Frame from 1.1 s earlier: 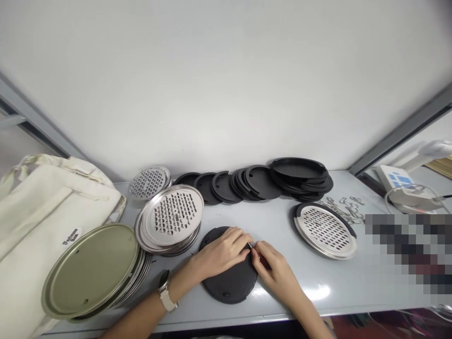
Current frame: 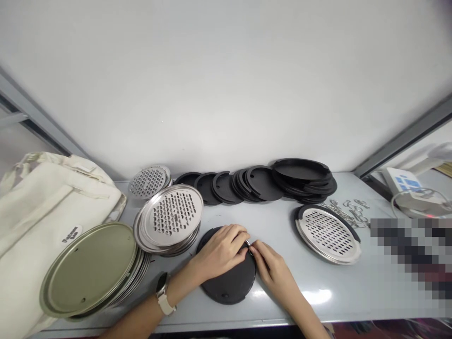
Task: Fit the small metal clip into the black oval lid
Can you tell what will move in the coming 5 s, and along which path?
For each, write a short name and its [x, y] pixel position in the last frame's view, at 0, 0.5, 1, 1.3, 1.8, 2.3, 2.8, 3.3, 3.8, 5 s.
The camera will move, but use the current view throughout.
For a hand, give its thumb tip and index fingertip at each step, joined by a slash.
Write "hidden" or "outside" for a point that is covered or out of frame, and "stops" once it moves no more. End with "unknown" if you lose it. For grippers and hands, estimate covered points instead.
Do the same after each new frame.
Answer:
left hand: [246, 248]/[251, 241] [246, 249]/[248, 245] [243, 249]/[248, 238] [243, 250]/[248, 237] [247, 253]/[252, 245] [247, 252]/[250, 248] stops
right hand: [254, 250]/[254, 258] [254, 252]/[254, 261] [254, 251]/[255, 261] [253, 251]/[253, 260] [253, 253]/[251, 261] [252, 255]/[255, 265] [253, 256]/[256, 266] [253, 257]/[258, 267] stops

